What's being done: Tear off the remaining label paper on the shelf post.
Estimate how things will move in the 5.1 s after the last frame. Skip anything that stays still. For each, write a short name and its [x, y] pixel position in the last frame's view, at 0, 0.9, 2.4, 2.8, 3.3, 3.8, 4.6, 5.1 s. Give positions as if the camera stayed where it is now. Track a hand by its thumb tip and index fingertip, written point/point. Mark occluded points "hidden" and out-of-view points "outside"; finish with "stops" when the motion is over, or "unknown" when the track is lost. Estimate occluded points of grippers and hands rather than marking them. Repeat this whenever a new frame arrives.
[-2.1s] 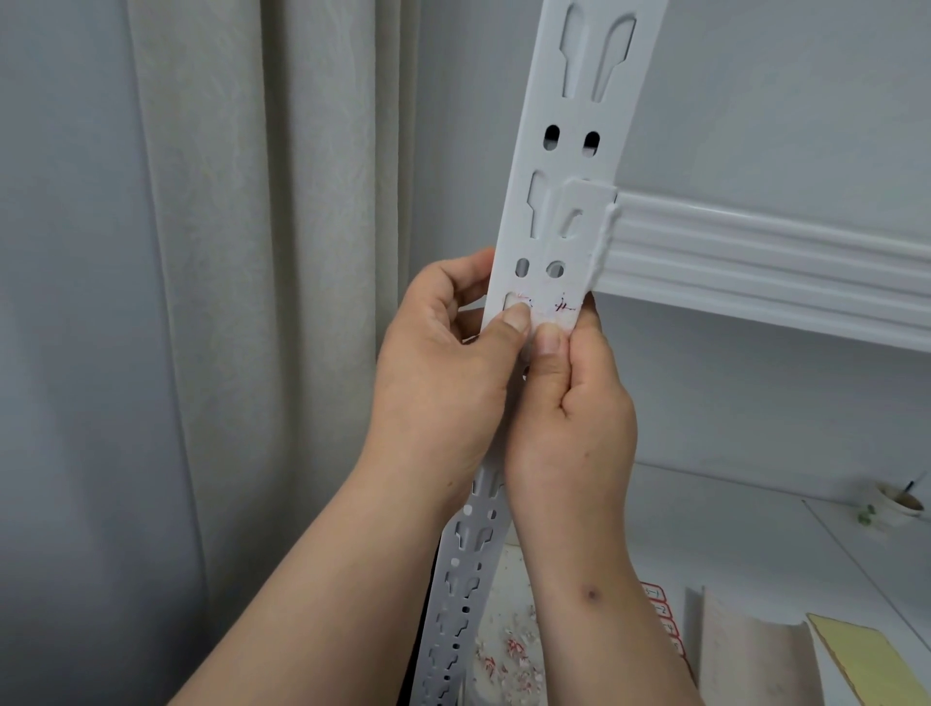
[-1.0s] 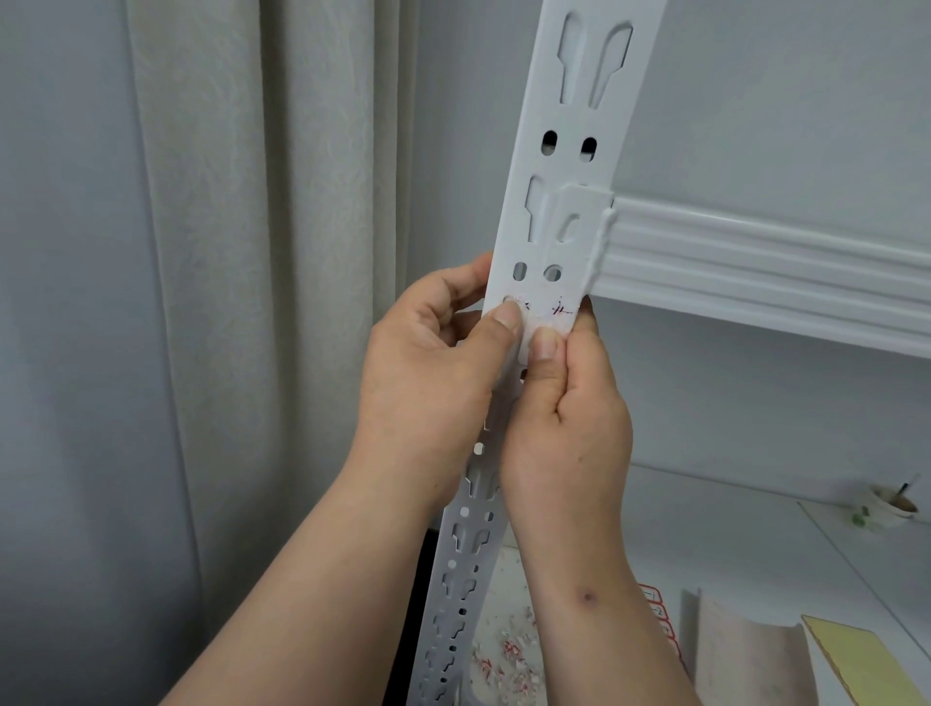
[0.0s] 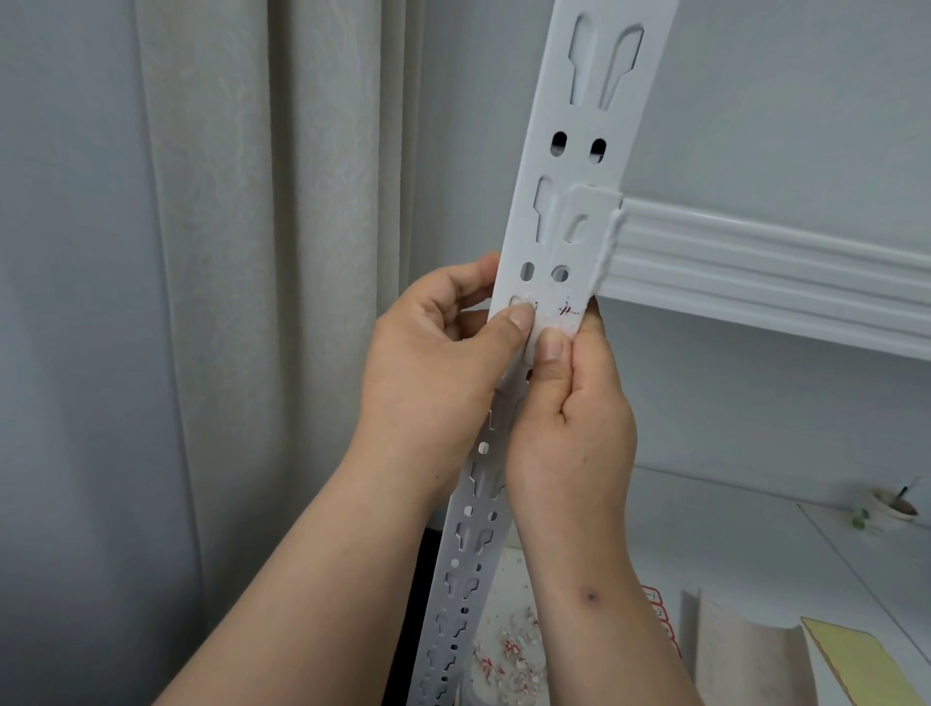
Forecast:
small white label scrap: [525, 303] [526, 300] [550, 492] [597, 520] hidden hidden hidden hidden
left hand: [528, 309]/[523, 261] [521, 307]/[516, 259] [528, 474]/[573, 451] [528, 457]/[562, 430] [538, 451]/[567, 434] [545, 469]/[570, 455] [542, 325]/[530, 251] [538, 330]/[524, 255]
right hand: [556, 337]/[561, 278] [556, 336]/[556, 276] [556, 479]/[541, 500] [607, 522]/[589, 501] [625, 518]/[609, 489] [615, 520]/[597, 503] [571, 321]/[541, 285] [564, 327]/[525, 300]

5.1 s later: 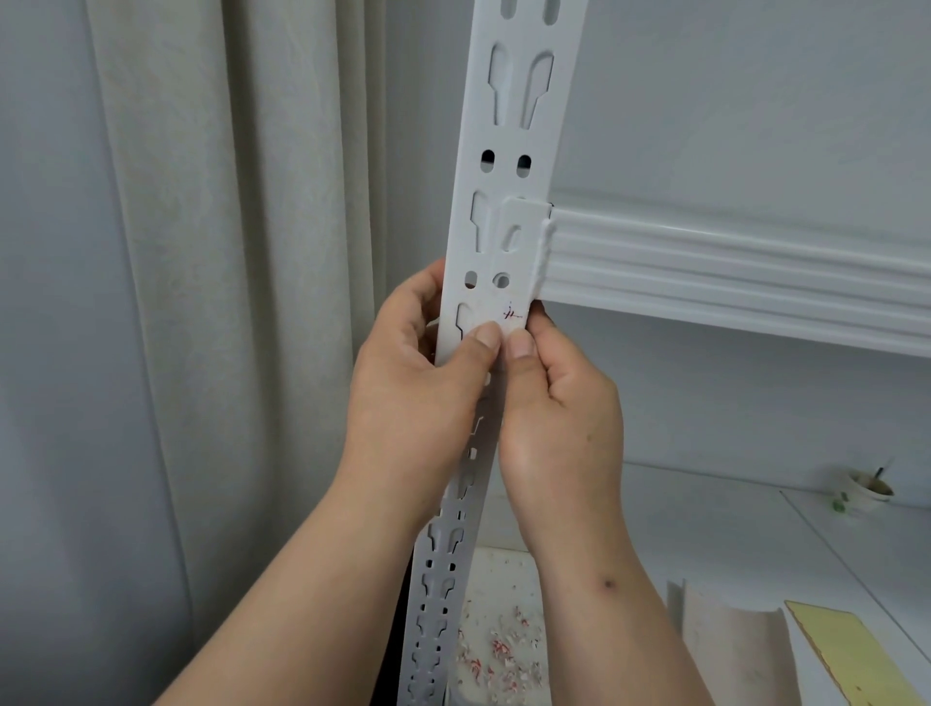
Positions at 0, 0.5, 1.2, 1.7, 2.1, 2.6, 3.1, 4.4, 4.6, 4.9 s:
left hand: [490, 332]/[473, 262] [494, 325]/[472, 263] [490, 331]/[474, 271] [501, 321]/[479, 269] [508, 319]/[477, 271] [507, 315]/[476, 270] [500, 323]/[479, 270] [504, 315]/[490, 273] [498, 328]/[487, 275] [507, 320]/[492, 275]
right hand: [513, 329]/[474, 305] [509, 333]/[481, 292] [505, 335]/[488, 291] [506, 330]/[492, 282] [505, 330]/[477, 289] [505, 330]/[477, 283] [508, 332]/[496, 279] [509, 330]/[506, 276] [511, 339]/[504, 280] [514, 339]/[510, 276]

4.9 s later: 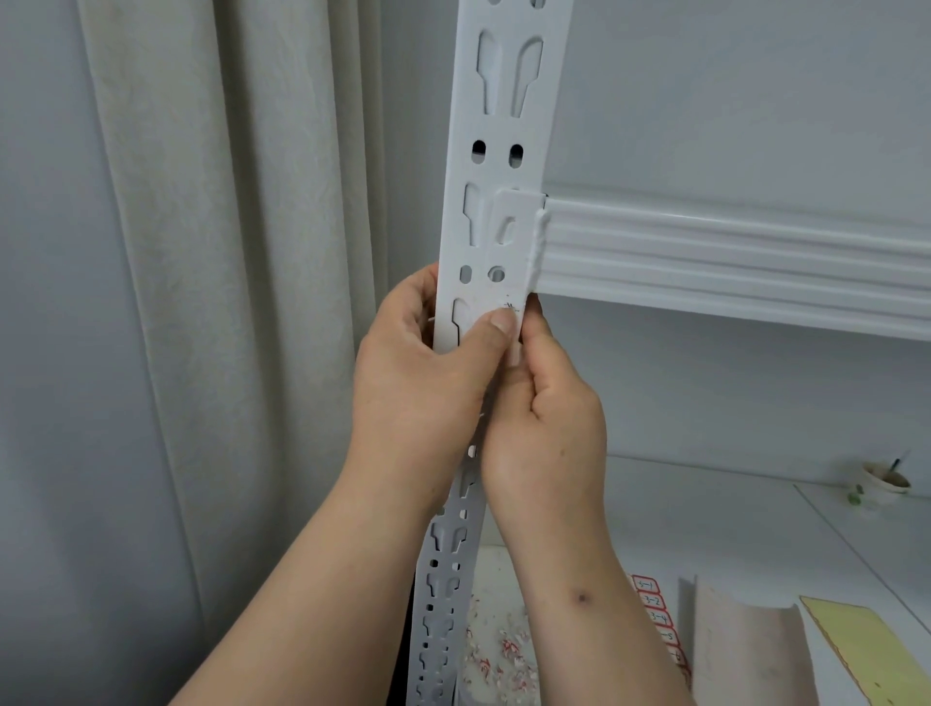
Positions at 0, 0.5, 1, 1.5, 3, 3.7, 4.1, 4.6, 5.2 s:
left hand: [504, 315]/[488, 270] [501, 323]/[490, 273] [510, 319]/[495, 273] [505, 324]/[489, 268] [494, 323]/[495, 264] [483, 330]/[463, 262] [480, 336]/[471, 268] [479, 359]/[451, 293] [478, 494]/[450, 444]
right hand: [511, 335]/[507, 271] [508, 333]/[503, 270] [507, 335]/[511, 267] [507, 336]/[506, 269] [506, 330]/[509, 270] [511, 307]/[517, 301] [514, 306]/[510, 305] [524, 438]/[527, 445] [555, 550]/[554, 539]

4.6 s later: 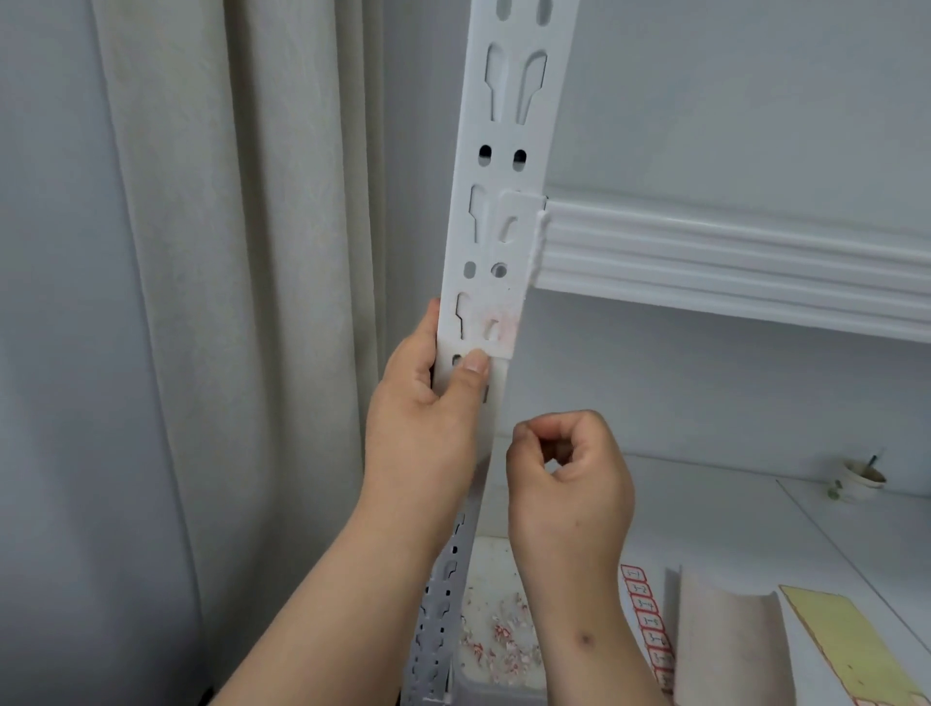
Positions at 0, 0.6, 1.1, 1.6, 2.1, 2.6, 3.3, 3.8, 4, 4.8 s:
left hand: [480, 354]/[454, 290] [476, 483]/[449, 436] [483, 478]/[460, 438] [489, 348]/[462, 292] [502, 320]/[473, 278] [513, 307]/[478, 280] [484, 336]/[483, 275] [483, 335]/[478, 274] [483, 336]/[481, 275] [486, 334]/[488, 273]
right hand: [522, 429]/[524, 436] [548, 539]/[547, 529] [550, 541]/[532, 522] [543, 393]/[528, 385] [521, 314]/[495, 281] [511, 322]/[479, 289] [507, 309]/[473, 311] [507, 317]/[473, 302] [507, 324]/[478, 289] [506, 321]/[474, 298]

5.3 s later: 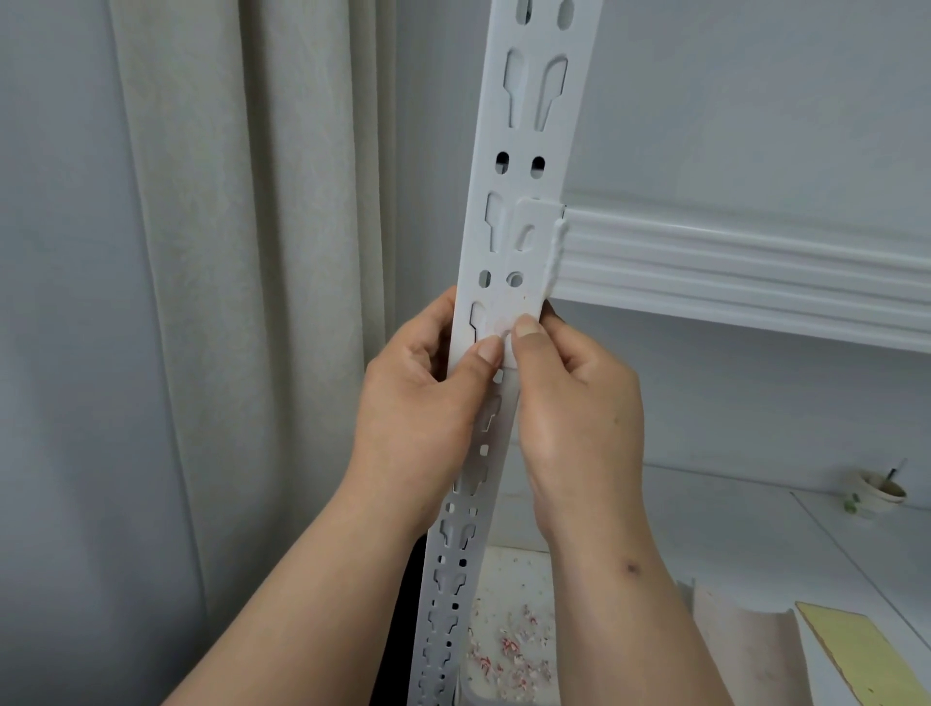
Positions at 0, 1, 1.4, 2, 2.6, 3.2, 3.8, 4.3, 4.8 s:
left hand: [502, 337]/[510, 281] [503, 337]/[505, 282] [496, 341]/[502, 287] [498, 342]/[503, 285] [500, 332]/[508, 290] [508, 310]/[518, 301] [517, 303]/[513, 305] [521, 316]/[524, 315] [521, 323]/[522, 306]
right hand: [526, 313]/[487, 326] [532, 308]/[502, 363] [537, 308]/[503, 365] [528, 322]/[488, 304] [517, 323]/[487, 320] [523, 333]/[501, 294] [523, 331]/[501, 299] [527, 330]/[505, 293] [528, 335]/[509, 288]

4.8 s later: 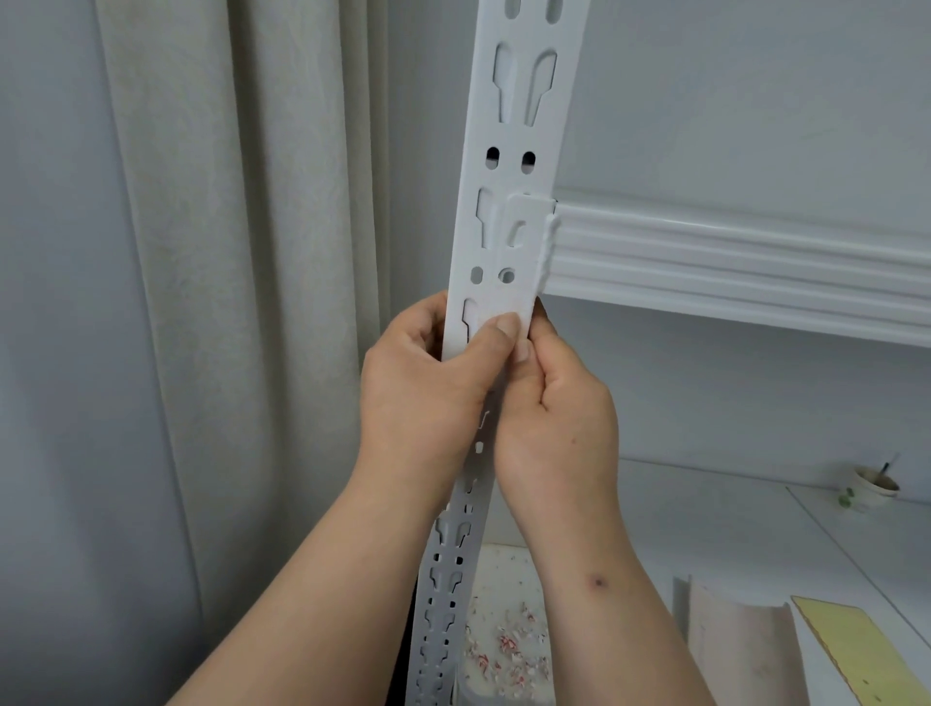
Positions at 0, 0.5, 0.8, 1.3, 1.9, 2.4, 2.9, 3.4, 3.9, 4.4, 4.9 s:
left hand: [513, 319]/[514, 303] [509, 321]/[515, 307] [504, 330]/[509, 302] [494, 340]/[500, 297] [500, 341]/[508, 298] [497, 342]/[505, 296] [496, 340]/[501, 297] [498, 339]/[509, 298] [498, 320]/[518, 305] [489, 335]/[502, 302] [490, 329]/[504, 303]
right hand: [520, 331]/[501, 285] [518, 331]/[506, 282] [514, 335]/[506, 282] [519, 313]/[487, 376] [514, 322]/[484, 319] [507, 320]/[481, 312] [506, 321]/[479, 328] [502, 310]/[484, 351] [514, 330]/[482, 316] [511, 338]/[493, 299] [511, 339]/[498, 300]

